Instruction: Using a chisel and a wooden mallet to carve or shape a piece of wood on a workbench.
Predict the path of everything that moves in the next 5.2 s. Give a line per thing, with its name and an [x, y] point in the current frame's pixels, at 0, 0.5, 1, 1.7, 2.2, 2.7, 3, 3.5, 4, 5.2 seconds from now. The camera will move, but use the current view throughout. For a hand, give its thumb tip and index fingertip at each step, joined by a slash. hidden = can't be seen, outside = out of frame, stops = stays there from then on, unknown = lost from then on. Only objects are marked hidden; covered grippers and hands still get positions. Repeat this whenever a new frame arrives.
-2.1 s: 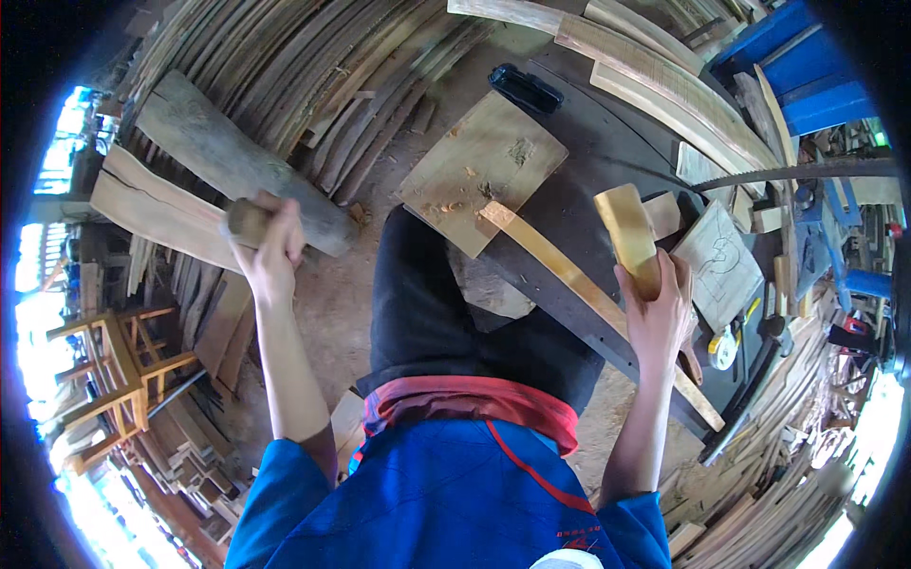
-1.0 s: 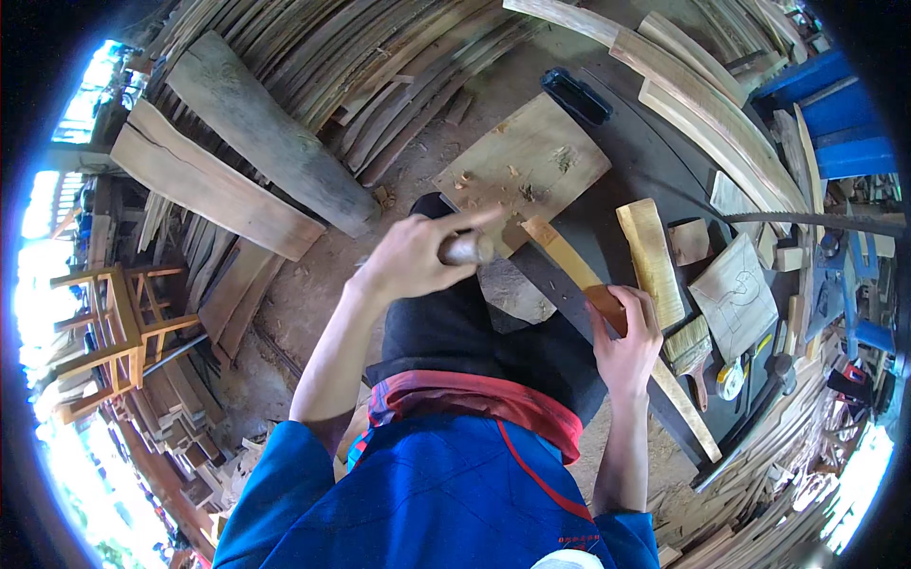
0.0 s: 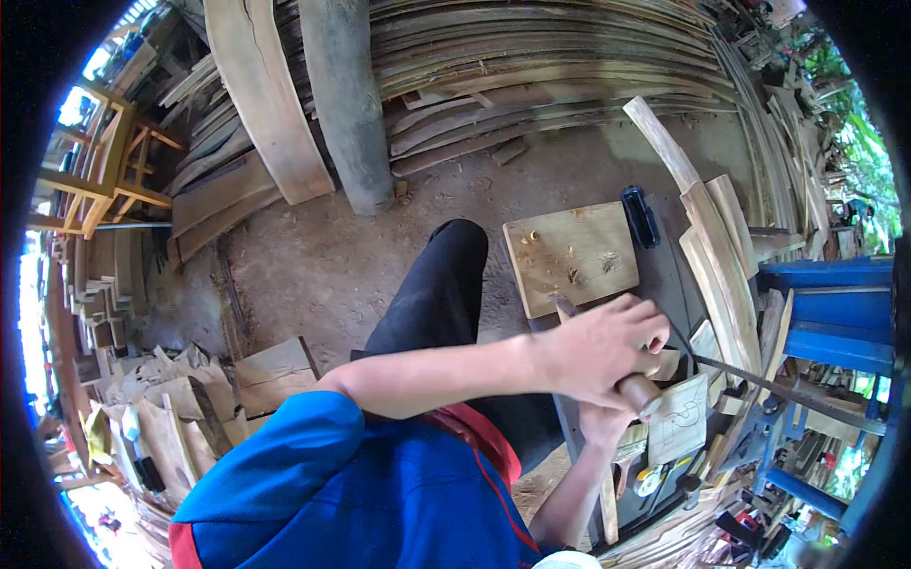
wooden-handled chisel: [615, 367] [613, 278] [608, 219] [624, 207] [618, 223] [640, 250] [647, 272] [642, 334] [653, 327] [592, 401]
long narrow wooden strip: [599, 420] [590, 398] [590, 398] [590, 398] [590, 398] [590, 398] [590, 398] [590, 398] [595, 405] [637, 451]
left hand: [636, 409]/[640, 372] [528, 314]/[500, 216] [538, 317]/[503, 224] [538, 311]/[504, 221] [539, 307]/[504, 218] [537, 306]/[505, 218] [531, 308]/[502, 220] [535, 346]/[532, 328] [575, 333]/[563, 340] [603, 403]/[597, 376]
right hand: [572, 379]/[623, 350] [600, 269]/[622, 266] [575, 207]/[591, 218] [606, 202]/[612, 210] [585, 209]/[600, 210] [629, 244]/[636, 234] [639, 269]/[649, 254] [633, 334]/[657, 321] [648, 336]/[667, 311] [613, 440]/[601, 405]

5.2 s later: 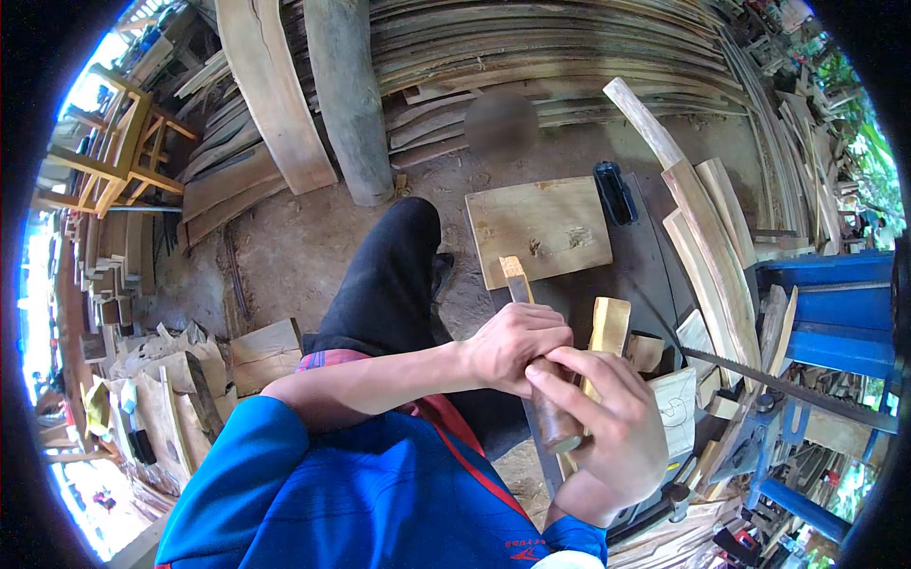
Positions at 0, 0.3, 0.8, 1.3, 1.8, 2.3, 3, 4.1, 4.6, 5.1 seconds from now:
wooden-handled chisel: [542, 377] [530, 353] [543, 351] [538, 338] [548, 339] [570, 345] [569, 325] [493, 213] [580, 309] [573, 327]
yellowish wooden block mallet: [606, 339] [606, 339] [606, 339] [601, 340] [678, 410] [636, 502] [600, 429] [600, 378] [680, 469] [619, 423]
left hand: [559, 384]/[552, 351] [555, 364]/[543, 344] [575, 358]/[550, 344] [571, 345]/[544, 335] [574, 349]/[551, 337] [578, 356]/[564, 339] [574, 342]/[559, 325] [545, 211]/[518, 223] [593, 324]/[586, 311] [583, 349]/[571, 331]
right hand: [566, 425]/[541, 376] [596, 419]/[648, 346] [599, 370]/[628, 368] [583, 359]/[619, 338] [629, 432]/[693, 356] [567, 470]/[604, 446] [561, 448]/[620, 423] [581, 389]/[599, 371] [648, 483]/[676, 434] [603, 455]/[623, 431]

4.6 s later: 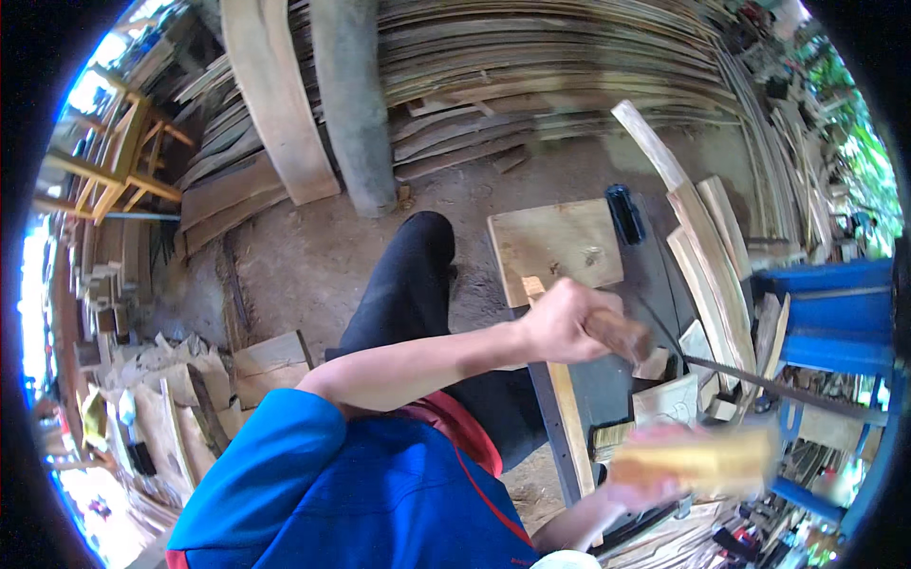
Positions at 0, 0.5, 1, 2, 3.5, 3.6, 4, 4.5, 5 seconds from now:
wooden-handled chisel: [598, 324] [590, 340] [584, 341] [596, 318] [599, 323] [606, 322] [604, 328] [596, 334] [593, 341]
yellowish wooden block mallet: [690, 462] [636, 426] [627, 418] [689, 488] [648, 415] [676, 494] [635, 410] [627, 418] [625, 424]
left hand: [609, 338]/[603, 326] [600, 360]/[589, 344] [596, 357]/[582, 344] [612, 341]/[615, 317] [618, 345]/[595, 329] [620, 346]/[598, 329] [619, 353]/[595, 332] [611, 354]/[596, 337] [597, 361]/[589, 342]
right hand: [662, 477]/[683, 432] [621, 454]/[636, 432] [606, 442]/[637, 415] [637, 476]/[651, 441] [650, 440]/[655, 425] [622, 481]/[667, 424] [608, 432]/[642, 413] [597, 437]/[639, 421] [633, 475]/[631, 439]

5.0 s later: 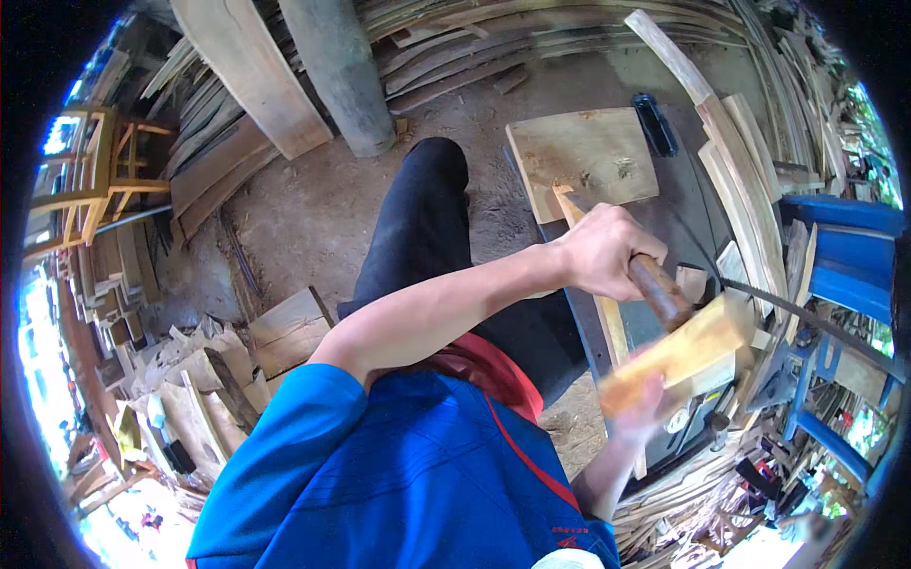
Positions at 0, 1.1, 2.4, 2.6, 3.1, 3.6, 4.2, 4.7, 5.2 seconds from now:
wooden-handled chisel: [638, 265] [609, 255] [525, 81] [535, 81] [568, 102] [580, 123] [576, 125] [558, 122] [550, 127]
yellowish wooden block mallet: [676, 357] [635, 350] [652, 344] [654, 340] [652, 339] [643, 323] [643, 319] [635, 321] [682, 230]
long narrow wooden strip: [612, 320] [612, 320] [602, 306] [605, 304] [608, 305] [599, 313] [603, 319] [604, 313] [641, 327]
left hand: [643, 286]/[634, 266] [610, 273]/[616, 256] [557, 80]/[532, 91] [571, 83]/[542, 94] [606, 115]/[594, 119] [623, 136]/[603, 140] [617, 138]/[597, 143] [600, 132]/[579, 135] [590, 138]/[575, 138]
right hand: [687, 414]/[682, 373] [601, 374]/[605, 369] [656, 354]/[633, 332] [655, 350]/[634, 329] [653, 348]/[634, 327] [636, 333]/[620, 329] [635, 327]/[621, 326] [632, 321]/[623, 319] [640, 278]/[697, 249]

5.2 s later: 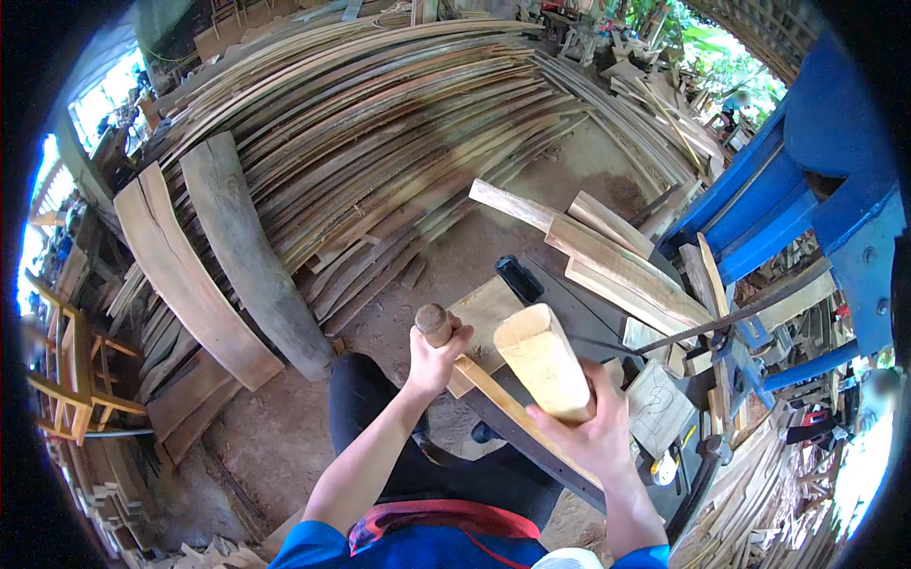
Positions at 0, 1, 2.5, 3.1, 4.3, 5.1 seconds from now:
wooden-handled chisel: [437, 334] [455, 331] [435, 337] [435, 321] [410, 313] [436, 320]
yellowish wooden block mallet: [547, 364] [485, 291] [459, 306] [556, 334] [559, 364] [465, 290]
left hand: [467, 328]/[457, 333] [484, 332]/[478, 331] [461, 316]/[450, 308] [463, 319]/[457, 326] [437, 303]/[436, 309] [461, 310]/[463, 324]
right hand: [532, 412]/[565, 368] [517, 340]/[551, 295] [507, 359]/[516, 309] [525, 375]/[555, 349] [529, 385]/[551, 369] [496, 349]/[517, 297]

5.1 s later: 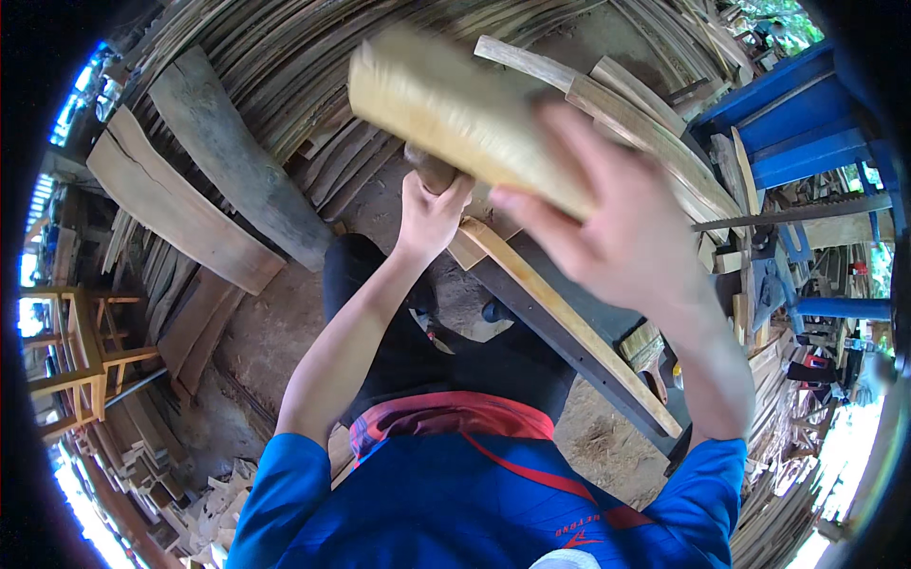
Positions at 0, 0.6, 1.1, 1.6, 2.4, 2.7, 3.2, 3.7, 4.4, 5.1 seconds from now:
wooden-handled chisel: [437, 178] [439, 176] [437, 178] [386, 177] [398, 149] [404, 154] [422, 153] [428, 151] [438, 150] [452, 148]
yellowish wooden block mallet: [470, 125] [491, 89] [566, 197] [573, 227] [576, 228] [575, 228] [575, 226] [574, 228] [571, 229] [537, 53]
left hand: [468, 165]/[469, 182] [475, 171]/[466, 191] [472, 173]/[464, 178] [391, 142]/[382, 170] [426, 120]/[408, 149] [434, 126]/[413, 156] [456, 135]/[438, 156] [463, 132]/[439, 162] [473, 139]/[469, 155] [482, 146]/[474, 168]
right hand: [514, 202]/[541, 137] [531, 191]/[559, 100] [565, 242]/[581, 211] [559, 248]/[576, 233] [560, 253]/[575, 239] [561, 252]/[576, 238] [560, 251]/[576, 235] [559, 252]/[578, 235] [560, 251]/[571, 238] [579, 132]/[606, 101]

